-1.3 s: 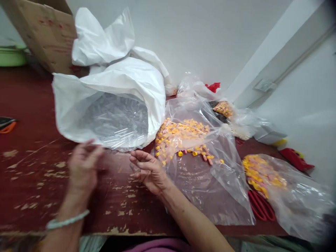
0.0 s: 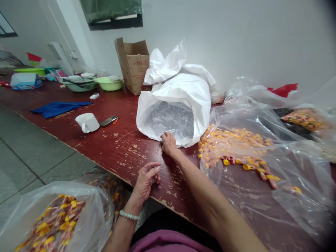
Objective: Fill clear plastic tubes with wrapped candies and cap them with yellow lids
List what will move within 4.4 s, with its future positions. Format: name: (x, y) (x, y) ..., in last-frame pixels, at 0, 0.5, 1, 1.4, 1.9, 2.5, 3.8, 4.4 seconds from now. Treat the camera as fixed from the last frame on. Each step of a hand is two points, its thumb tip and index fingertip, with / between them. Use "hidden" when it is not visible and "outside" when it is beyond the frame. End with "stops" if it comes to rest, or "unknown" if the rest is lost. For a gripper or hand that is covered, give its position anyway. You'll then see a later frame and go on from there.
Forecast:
bunch of clear plastic tubes: (154, 177) (155, 175) (179, 175) (181, 186) (185, 184) (194, 191) (193, 190) (193, 193)
wrapped candy with yellow lid: hidden hidden hidden hidden hidden (214, 189) (199, 185) (201, 189)
left hand: (161, 167)/(160, 166) (161, 168)/(160, 162) (182, 183)/(180, 165) (186, 182)/(185, 175) (192, 185)/(188, 175) (206, 202)/(201, 190) (203, 194)/(197, 187) (205, 198)/(199, 190)
right hand: (166, 143)/(162, 138) (163, 147)/(162, 145) (176, 180)/(177, 162) (192, 187)/(193, 164) (229, 163)/(229, 158) (219, 193)/(210, 182) (225, 186)/(213, 177) (232, 163)/(227, 159)

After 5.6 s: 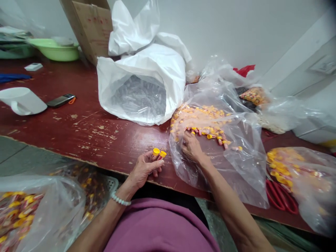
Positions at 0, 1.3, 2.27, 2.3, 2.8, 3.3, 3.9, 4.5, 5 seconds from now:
bunch of clear plastic tubes: (156, 159) (156, 166) (135, 171) (126, 172) hidden hidden hidden hidden hidden
bunch of clear plastic tubes: hidden hidden hidden hidden hidden hidden hidden (149, 134) (149, 146)
wrapped candy with yellow lid: (163, 155) hidden (141, 164) (134, 164) hidden hidden hidden hidden hidden
wrapped candy with yellow lid: (156, 152) hidden (134, 163) (126, 163) hidden hidden hidden hidden hidden
wrapped candy with yellow lid: hidden (155, 163) (127, 168) (117, 169) hidden hidden hidden hidden hidden
left hand: (164, 161)/(161, 160) (170, 168)/(169, 165) (142, 170)/(144, 165) (134, 170)/(136, 165) unknown
right hand: (181, 141)/(177, 137) (155, 179)/(156, 163) (143, 183)/(146, 153) (143, 183)/(148, 151) (152, 175)/(150, 166) (155, 167)/(150, 165) (159, 165)/(152, 164) (160, 164)/(154, 162) (161, 162)/(156, 157)

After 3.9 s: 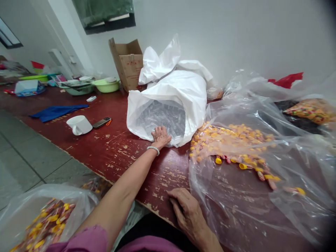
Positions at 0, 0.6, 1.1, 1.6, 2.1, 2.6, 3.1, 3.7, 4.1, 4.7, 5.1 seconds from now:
bunch of clear plastic tubes: hidden (167, 157) (166, 172) (162, 180) (134, 175) (126, 175) (138, 167) (155, 166) (158, 166) (161, 169) (162, 171)
left hand: (168, 136)/(166, 131) (165, 161)/(169, 156) (166, 176)/(170, 171) (165, 187)/(169, 172) (138, 177)/(137, 172) (128, 179)/(131, 170) (139, 174)/(140, 160) (153, 169)/(158, 155) (159, 178)/(159, 155) (162, 185)/(164, 158) (168, 187)/(165, 160)
right hand: (175, 200)/(168, 197) (177, 198)/(170, 195) (178, 196)/(172, 188) (167, 184)/(166, 173) (164, 159)/(160, 147) (155, 154)/(154, 151) (152, 160)/(151, 149) (151, 168)/(157, 154) (153, 172)/(161, 154) (155, 176)/(168, 155) (156, 179)/(168, 157)

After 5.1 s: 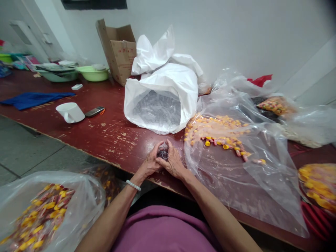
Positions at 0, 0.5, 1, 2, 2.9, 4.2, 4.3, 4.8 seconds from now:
bunch of clear plastic tubes: (163, 151) (158, 153) (160, 155) (168, 159) stops
wrapped candy with yellow lid: hidden hidden (211, 141) (174, 154) stops
wrapped candy with yellow lid: hidden hidden hidden hidden (183, 152) (172, 158) (172, 158) (173, 161)
wrapped candy with yellow lid: hidden hidden hidden hidden hidden hidden (208, 141) (175, 152)
left hand: (168, 163)/(165, 142) (167, 159)/(165, 149) (167, 161)/(167, 150) (172, 165)/(175, 156) stops
right hand: (157, 158)/(167, 140) (187, 148)/(187, 140) (209, 142)/(208, 141) (186, 164)/(175, 155) (189, 152)/(187, 146) (202, 138)/(201, 139) (205, 139)/(205, 139) (175, 153)/(172, 150)

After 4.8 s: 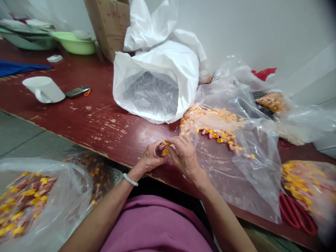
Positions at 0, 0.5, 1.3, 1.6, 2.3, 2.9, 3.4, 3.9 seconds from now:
bunch of clear plastic tubes: (161, 150) (161, 150) (162, 149) (162, 149) (162, 147) (130, 150) hidden hidden
wrapped candy with yellow lid: (167, 145) (168, 146) (167, 144) (168, 143) (168, 142) (134, 143) hidden hidden
wrapped candy with yellow lid: (165, 153) (164, 152) (165, 149) (165, 149) (165, 147) (133, 148) hidden hidden
wrapped candy with yellow lid: (168, 144) (161, 145) (161, 144) (161, 143) (162, 141) (126, 145) hidden hidden
wrapped candy with yellow lid: hidden hidden (192, 141) (162, 147) (158, 148) (125, 152) hidden hidden
left hand: (166, 157)/(167, 148) (166, 156)/(167, 148) (166, 155)/(166, 148) (166, 154)/(167, 147) (165, 156)/(165, 148) (142, 158)/(139, 148) outside/(9, 190) (27, 169)/(15, 167)
right hand: (169, 145)/(165, 142) (174, 148)/(171, 137) (191, 140)/(192, 134) (161, 151)/(161, 141) (174, 149)/(172, 137) (167, 152)/(168, 140) (157, 169)/(155, 162) (157, 168)/(154, 163)

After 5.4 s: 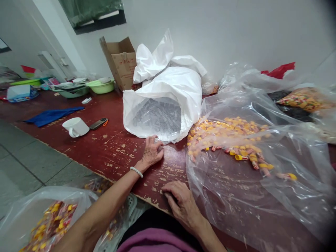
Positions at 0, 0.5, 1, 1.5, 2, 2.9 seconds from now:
bunch of clear plastic tubes: (159, 145) (164, 159) (162, 163) (166, 162) (163, 164) (146, 157)
left hand: (161, 149)/(163, 146) (152, 154)/(156, 145) (152, 163)/(161, 155) (154, 171)/(167, 161) (157, 165)/(158, 161) (149, 160)/(150, 150)
right hand: (168, 194)/(162, 193) (177, 185)/(170, 178) (171, 163)/(162, 156) (180, 163)/(172, 150) (173, 169)/(170, 162) (165, 151)/(164, 146)

